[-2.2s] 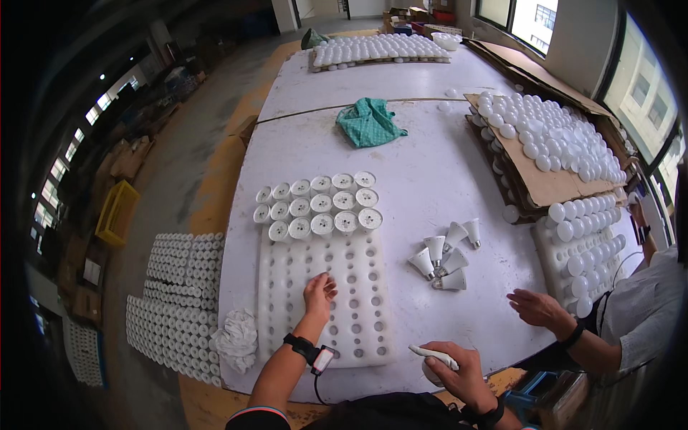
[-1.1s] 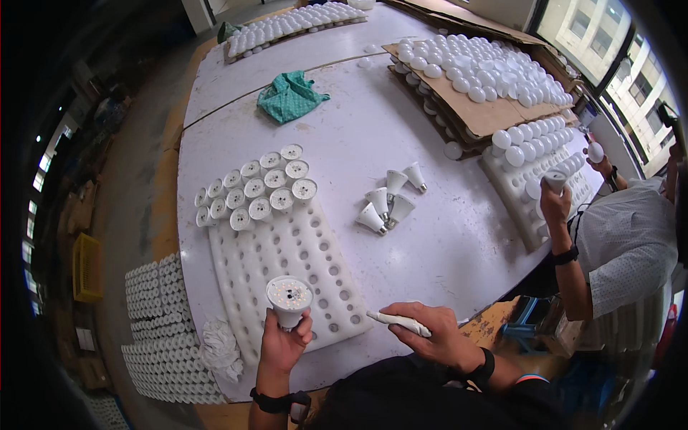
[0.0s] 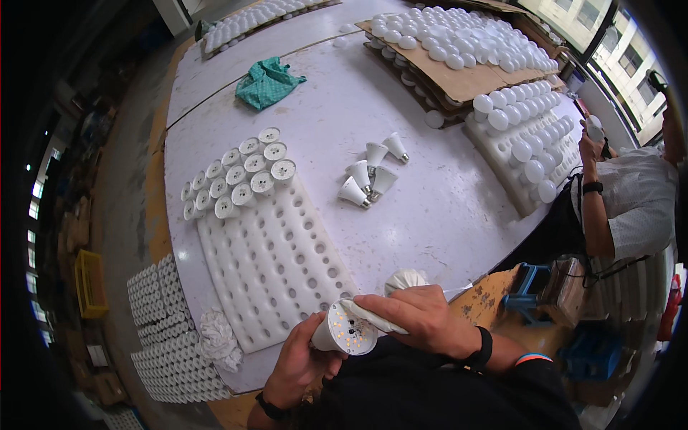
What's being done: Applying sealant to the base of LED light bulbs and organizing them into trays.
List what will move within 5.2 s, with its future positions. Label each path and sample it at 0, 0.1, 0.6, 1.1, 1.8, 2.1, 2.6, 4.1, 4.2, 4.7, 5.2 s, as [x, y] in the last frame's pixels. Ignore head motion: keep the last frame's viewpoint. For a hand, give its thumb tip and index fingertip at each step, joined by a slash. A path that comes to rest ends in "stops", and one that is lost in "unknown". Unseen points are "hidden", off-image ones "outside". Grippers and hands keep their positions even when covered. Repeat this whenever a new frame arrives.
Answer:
white sealant piping bag: [385, 316] [386, 316] [389, 313] [388, 320] [415, 283] [407, 285] [389, 277] [389, 316] stops
white LED bulb base: [344, 330] [343, 329] [348, 319] [339, 324] [354, 259] [389, 245] [366, 206] [366, 206] hidden hidden hidden
white LED bulb base: [225, 207] [225, 207] [225, 207] [225, 207] [225, 207] [225, 207] [225, 207] [345, 328] [347, 329] [347, 329] [346, 322]
left hand: [309, 310]/[343, 323] [304, 311]/[339, 322] [310, 341]/[316, 317] [317, 348]/[299, 354] [327, 270]/[340, 264] [375, 252]/[379, 247] [259, 234]/[254, 230] [303, 309]/[343, 321] [306, 310]/[345, 323] [309, 311]/[344, 323] [315, 338]/[321, 306]
right hand: [378, 319]/[362, 296] [378, 317]/[364, 296] [378, 320]/[375, 305] [367, 326]/[378, 314] [404, 280]/[399, 272] [394, 287]/[389, 281] [376, 278]/[373, 269] [380, 322]/[364, 295] [384, 323]/[363, 297] [381, 320]/[365, 298] [381, 321]/[375, 304]

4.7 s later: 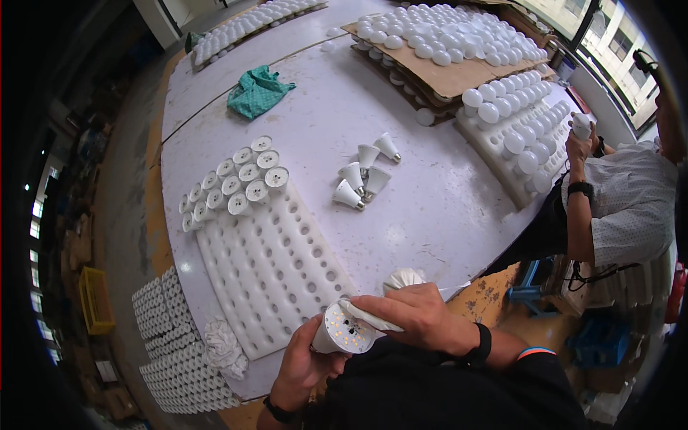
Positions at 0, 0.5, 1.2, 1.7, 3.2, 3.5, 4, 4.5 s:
white sealant piping bag: [383, 316] [387, 314] [389, 321] [395, 287] [379, 267] [383, 290] [383, 310] [383, 311]
white LED bulb base: [342, 330] [339, 323] [338, 331] [341, 279] [360, 197] [360, 197] hidden hidden
white LED bulb base: [238, 204] [238, 204] [238, 204] [238, 204] [252, 241] [317, 300] [344, 323] [343, 321]
left hand: [307, 314]/[342, 325] [313, 340]/[318, 309] [331, 350]/[303, 326] [318, 286]/[335, 279] [246, 236]/[254, 233] [281, 298]/[310, 292] [309, 306]/[346, 316] unknown
right hand: [377, 320]/[358, 298] [377, 321]/[369, 305] [369, 330]/[374, 319] [381, 289]/[378, 282] [369, 274]/[364, 259] [371, 300]/[361, 273] [378, 315]/[358, 290] [381, 317]/[359, 292]

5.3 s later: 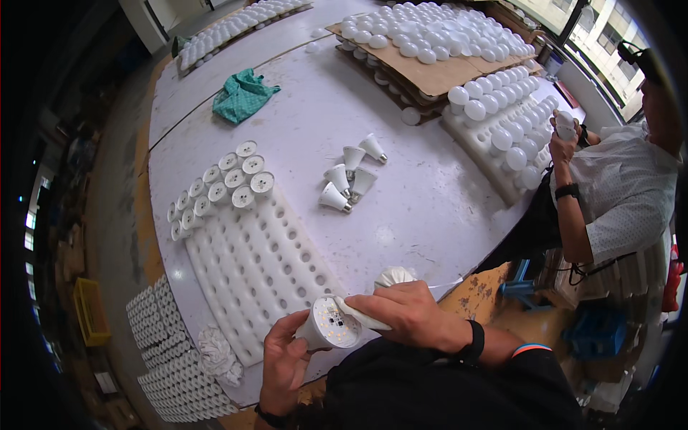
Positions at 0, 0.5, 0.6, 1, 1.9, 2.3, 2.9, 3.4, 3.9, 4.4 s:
white sealant piping bag: [375, 315] [376, 320] [378, 322] [384, 310] [389, 271] [371, 251] [385, 272] [375, 309] [373, 313] [376, 315]
white LED bulb base: [328, 325] [324, 328] [322, 329] [314, 312] [348, 217] [348, 217] [348, 217] hidden hidden hidden
white LED bulb base: [243, 197] [243, 197] [243, 197] [243, 197] [243, 197] [246, 201] [265, 258] [326, 326] [331, 330] [332, 327]
left hand: [298, 336]/[308, 313] [315, 351]/[297, 328] [314, 350]/[296, 339] [304, 332]/[290, 316] [334, 233]/[330, 223] [266, 207]/[249, 204] [263, 255]/[285, 251] [298, 311]/[332, 315] [300, 313]/[337, 320] [294, 317]/[326, 312]
right hand: [371, 318]/[353, 300] [362, 326]/[360, 312] [360, 328]/[361, 314] [362, 319]/[365, 309] [376, 270]/[375, 261] [375, 257]/[373, 247] [378, 273]/[374, 264] [366, 314]/[351, 290] [365, 320]/[348, 297] [370, 318]/[352, 296]

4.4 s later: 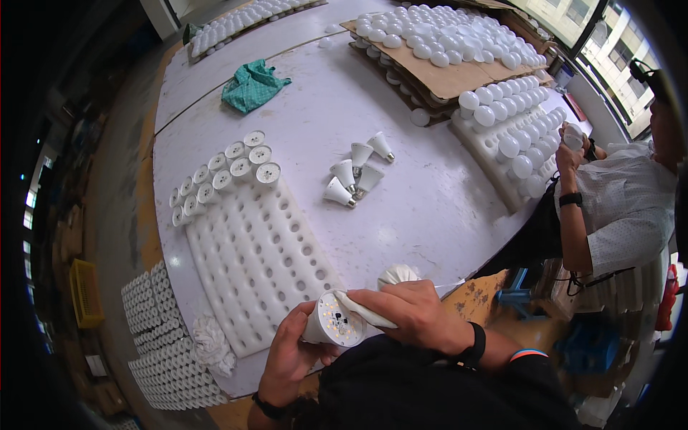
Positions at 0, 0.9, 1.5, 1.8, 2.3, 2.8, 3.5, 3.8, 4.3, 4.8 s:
white sealant piping bag: [377, 312] [381, 314] [398, 290] [399, 277] [394, 260] [390, 254] [376, 287] [376, 305] [376, 307] [382, 306]
white LED bulb base: [333, 321] [330, 317] [316, 275] [345, 250] [356, 212] [356, 212] hidden hidden hidden hidden
white LED bulb base: [268, 173] [268, 173] [268, 173] [268, 173] [268, 173] [262, 179] [304, 282] [330, 315] [336, 319] [338, 311]
left hand: [294, 309]/[326, 306] [307, 343]/[304, 330] [303, 299]/[293, 272] [324, 258]/[339, 256] [336, 226]/[336, 218] [282, 187]/[271, 184] [279, 284]/[316, 288] [296, 302]/[329, 311] [300, 303]/[336, 311] [297, 316]/[315, 297]
right hand: [371, 315]/[355, 291] [362, 320]/[368, 305] [372, 301]/[376, 294] [383, 276]/[383, 271] [381, 260]/[382, 252] [381, 255]/[378, 246] [367, 296]/[357, 270] [368, 313]/[354, 285] [370, 312]/[356, 287] [373, 312]/[364, 292]

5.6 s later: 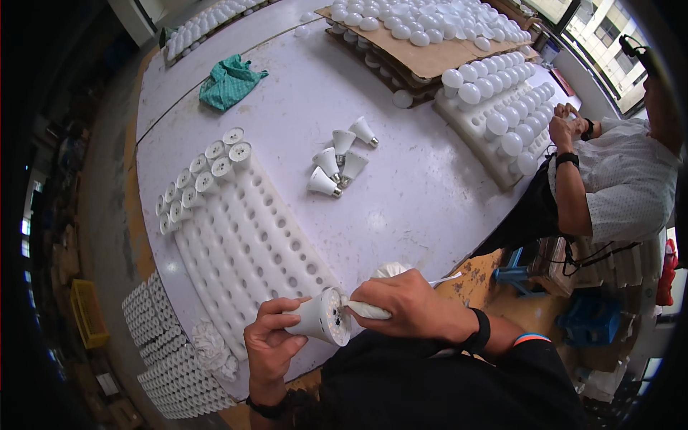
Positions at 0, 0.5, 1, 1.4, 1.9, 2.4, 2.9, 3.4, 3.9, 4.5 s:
white sealant piping bag: [373, 309] [396, 286] [463, 266] [490, 248] [485, 240] [445, 207] [427, 251] [400, 270] [394, 242] [407, 216]
white foam tray with bulb bases: [242, 255] [242, 255] [242, 255] [242, 255] [239, 264] [226, 287] [255, 321] [251, 266] stops
white LED bulb base: [321, 318] [297, 277] [374, 235] [407, 200] [407, 200] hidden hidden hidden hidden hidden
white LED bulb base: [240, 153] [240, 153] [240, 153] [240, 153] [240, 153] [258, 193] [278, 232] stops
left hand: [305, 341]/[295, 322] [278, 295]/[281, 270] [348, 243]/[359, 242] [316, 237]/[299, 226] [308, 262]/[278, 256] [289, 278]/[257, 269] [311, 361]/[293, 348] [400, 320]/[388, 268] [392, 267]/[386, 258] [383, 288]/[380, 268]
right hand: [357, 316]/[365, 303] [366, 300]/[371, 293] [452, 259]/[444, 254] [482, 251]/[476, 238] [489, 218]/[476, 208] [440, 191]/[425, 194] [422, 236]/[410, 239] [389, 221]/[361, 229] [402, 239]/[373, 207] [399, 235]/[394, 207]

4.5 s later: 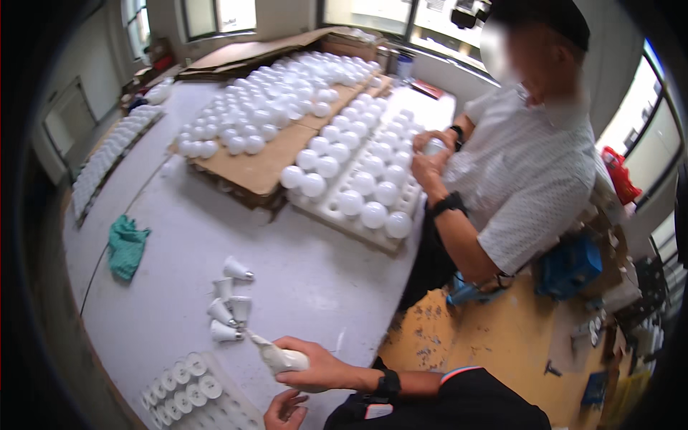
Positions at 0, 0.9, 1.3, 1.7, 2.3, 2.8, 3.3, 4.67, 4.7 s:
white sealant piping bag: [283, 359] [291, 389] [281, 382] [271, 367] [272, 368] [275, 379] [290, 399] [289, 427] [289, 426]
white LED bulb base: [210, 387] [210, 387] [210, 387] [210, 387] [210, 387] [212, 392] [232, 429] outside outside
left hand: [305, 408]/[296, 392] [314, 411]/[302, 398] [301, 403]/[289, 403] [299, 397]/[280, 386] [242, 398]/[231, 394] [233, 384]/[222, 383] [225, 427]/[250, 420] outside/[281, 428] outside/[282, 428]
right hand: [280, 380]/[269, 354] [271, 399]/[264, 377] [260, 379]/[255, 366] [248, 371]/[245, 344] [269, 377]/[257, 361] [266, 389]/[253, 372] [276, 401]/[261, 394] outside/[265, 422] outside/[265, 423]

